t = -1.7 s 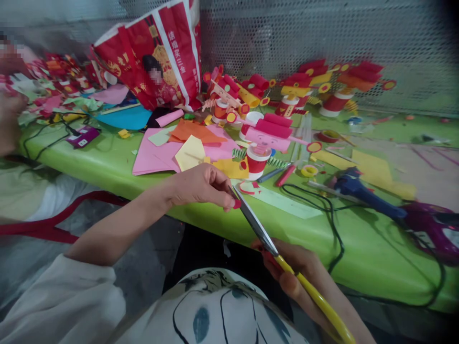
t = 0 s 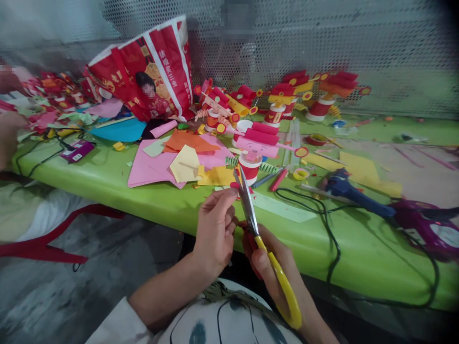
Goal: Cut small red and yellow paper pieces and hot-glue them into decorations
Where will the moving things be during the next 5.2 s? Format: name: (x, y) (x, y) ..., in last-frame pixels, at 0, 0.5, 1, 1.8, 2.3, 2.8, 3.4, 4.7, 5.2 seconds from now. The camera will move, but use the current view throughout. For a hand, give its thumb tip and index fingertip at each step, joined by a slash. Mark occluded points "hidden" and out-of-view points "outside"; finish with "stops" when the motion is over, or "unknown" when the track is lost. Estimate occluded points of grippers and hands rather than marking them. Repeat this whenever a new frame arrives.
scissors with yellow and red handles: (257, 236) (255, 233) (256, 233) (262, 235) (266, 240) (264, 239) (260, 239) stops
small red paper circle: (235, 186) (236, 184) (236, 185) (227, 186) (225, 198) (211, 196) (212, 187) (229, 191) (229, 191)
left hand: (241, 190)/(230, 199) (238, 186)/(233, 196) (238, 187)/(235, 194) (232, 189)/(223, 196) (229, 200)/(212, 210) (205, 192)/(205, 201) (215, 185)/(208, 180) (233, 189)/(225, 195) (233, 189)/(227, 194)
right hand: (252, 249)/(238, 230) (245, 244)/(236, 225) (246, 243)/(238, 226) (263, 250)/(243, 229) (273, 249)/(245, 228) (271, 250)/(243, 228) (264, 248)/(240, 229) (251, 252)/(242, 232) (251, 251)/(240, 233)

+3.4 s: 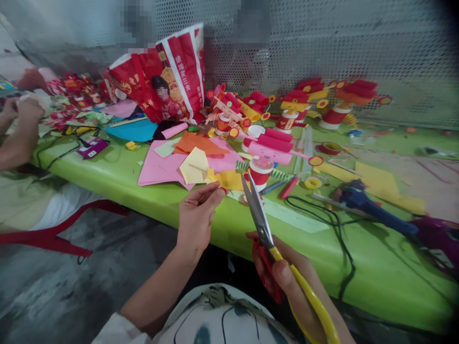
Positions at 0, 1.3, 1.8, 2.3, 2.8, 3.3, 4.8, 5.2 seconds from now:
scissors with yellow and red handles: (271, 247) (269, 247) (269, 247) (276, 247) (257, 220) (255, 210) stops
small red paper circle: (223, 190) (241, 196) (241, 196) (236, 195) (218, 190) (252, 197) (278, 222) (279, 221)
small yellow paper circle: hidden hidden hidden hidden hidden hidden (250, 217) (259, 217)
left hand: (227, 189)/(219, 183) (245, 194)/(237, 199) (246, 194)/(238, 199) (237, 193)/(229, 198) (218, 188)/(213, 190) (252, 197)/(245, 197) (247, 186)/(263, 190) (238, 185)/(254, 186)
right hand: (277, 257)/(249, 235) (262, 260)/(250, 239) (262, 259)/(249, 239) (265, 255)/(258, 238) (267, 235)/(257, 212) (271, 207)/(266, 199) (281, 219)/(282, 227) (266, 229)/(254, 228)

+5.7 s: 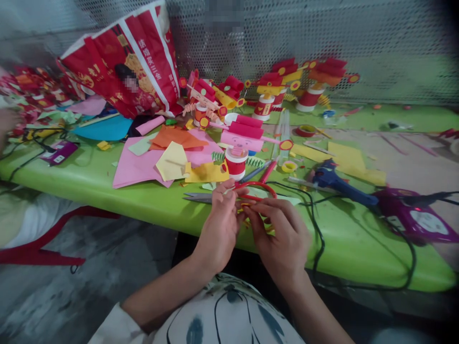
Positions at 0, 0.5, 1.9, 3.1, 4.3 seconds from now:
small red paper circle: (252, 208) (253, 207) (258, 213) (245, 203) (192, 206)
small yellow paper circle: (243, 206) (254, 204) (258, 212) (247, 203) (194, 206)
left hand: (233, 188)/(235, 185) (250, 203)/(244, 183) (251, 205)/(255, 217) (246, 201)/(243, 210) (192, 204)/(194, 211)
right hand: (252, 208)/(251, 209) (254, 206)/(266, 198) (259, 213)/(257, 221) (261, 214)/(255, 208) (253, 223)/(250, 222)

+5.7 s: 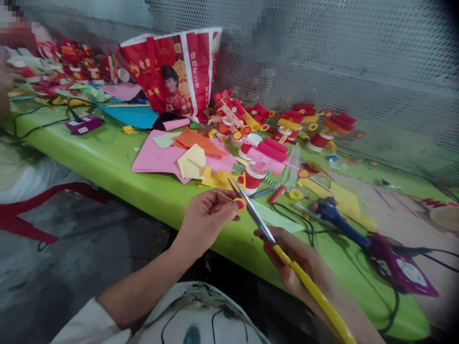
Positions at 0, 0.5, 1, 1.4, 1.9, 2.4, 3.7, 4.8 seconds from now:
scissors with yellow and red handles: hidden (274, 246) (273, 251) (273, 247) (264, 244) (256, 240) (236, 217) (239, 219)
small red paper circle: (240, 204) (237, 204) (232, 208) (229, 209) (227, 195) (225, 188) (230, 173) (223, 177)
small yellow paper circle: (241, 204) (239, 204) (234, 208) (231, 210) (228, 195) (227, 189) (232, 173) (224, 175)
left hand: (245, 200)/(233, 211) (242, 202)/(235, 211) (238, 207)/(228, 213) (232, 205)/(224, 215) (227, 195)/(219, 202) (228, 188)/(223, 193) (234, 168)/(230, 187) (225, 174)/(222, 185)

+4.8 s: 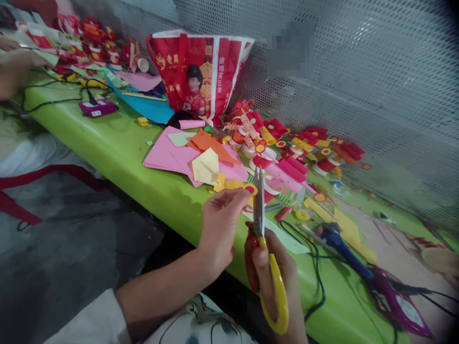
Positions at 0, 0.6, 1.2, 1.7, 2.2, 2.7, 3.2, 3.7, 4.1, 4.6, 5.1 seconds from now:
scissors with yellow and red handles: (260, 237) (256, 235) (255, 227) stops
small red paper circle: (250, 190) (232, 207) (267, 237) (298, 253) (301, 252) (325, 243) (325, 238) (324, 239) stops
small yellow paper circle: (251, 189) (234, 206) (268, 238) (300, 253) (303, 253) (327, 244) (327, 239) stops
blue hot glue gun: (343, 248) (343, 248) (343, 248) (343, 246) (365, 252) (427, 310) (404, 301) (399, 299) (396, 317) (402, 327) (394, 330)
left hand: (253, 188)/(247, 199) (232, 204)/(232, 209) (275, 238)/(264, 238) (305, 252)/(294, 253) (308, 251)/(296, 252) (340, 246)/(322, 245) (338, 239)/(319, 239) (334, 238)/(319, 239) (334, 240)/(319, 239) (328, 237)/(318, 237) (328, 237)/(320, 238)
right hand: (254, 244)/(248, 226) (264, 248)/(259, 229) (317, 253)/(307, 244) (344, 254)/(347, 244) (369, 263)/(372, 247) (405, 308)/(367, 303) (390, 305)/(351, 302) (383, 304)/(350, 306) (371, 313)/(355, 314) (368, 310)/(371, 309) (366, 315)/(364, 305)

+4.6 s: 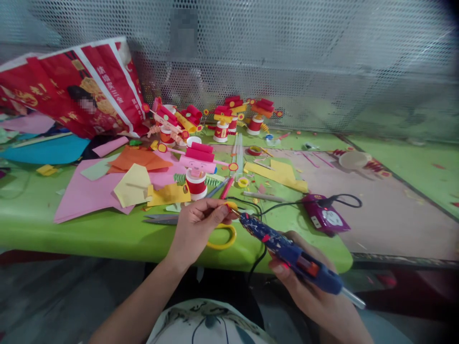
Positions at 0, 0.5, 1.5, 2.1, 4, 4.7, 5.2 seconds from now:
small red paper circle: (229, 207) (228, 206) (229, 207) (229, 209) (223, 208) (223, 215) (222, 217)
small yellow paper circle: (232, 207) (231, 206) (232, 207) (232, 208) (225, 208) (225, 214) (224, 216)
blue hot glue gun: (290, 253) (286, 259) (289, 263) (287, 266) hidden (275, 203) (274, 188)
left hand: (230, 205)/(231, 207) (230, 205)/(231, 207) (230, 205)/(231, 206) (230, 206)/(232, 207) (223, 206)/(223, 208) (225, 213)/(225, 215) (223, 215)/(223, 217)
right hand: (268, 253)/(275, 249) (266, 259)/(272, 248) (266, 265)/(275, 251) (265, 267)/(273, 251) unknown

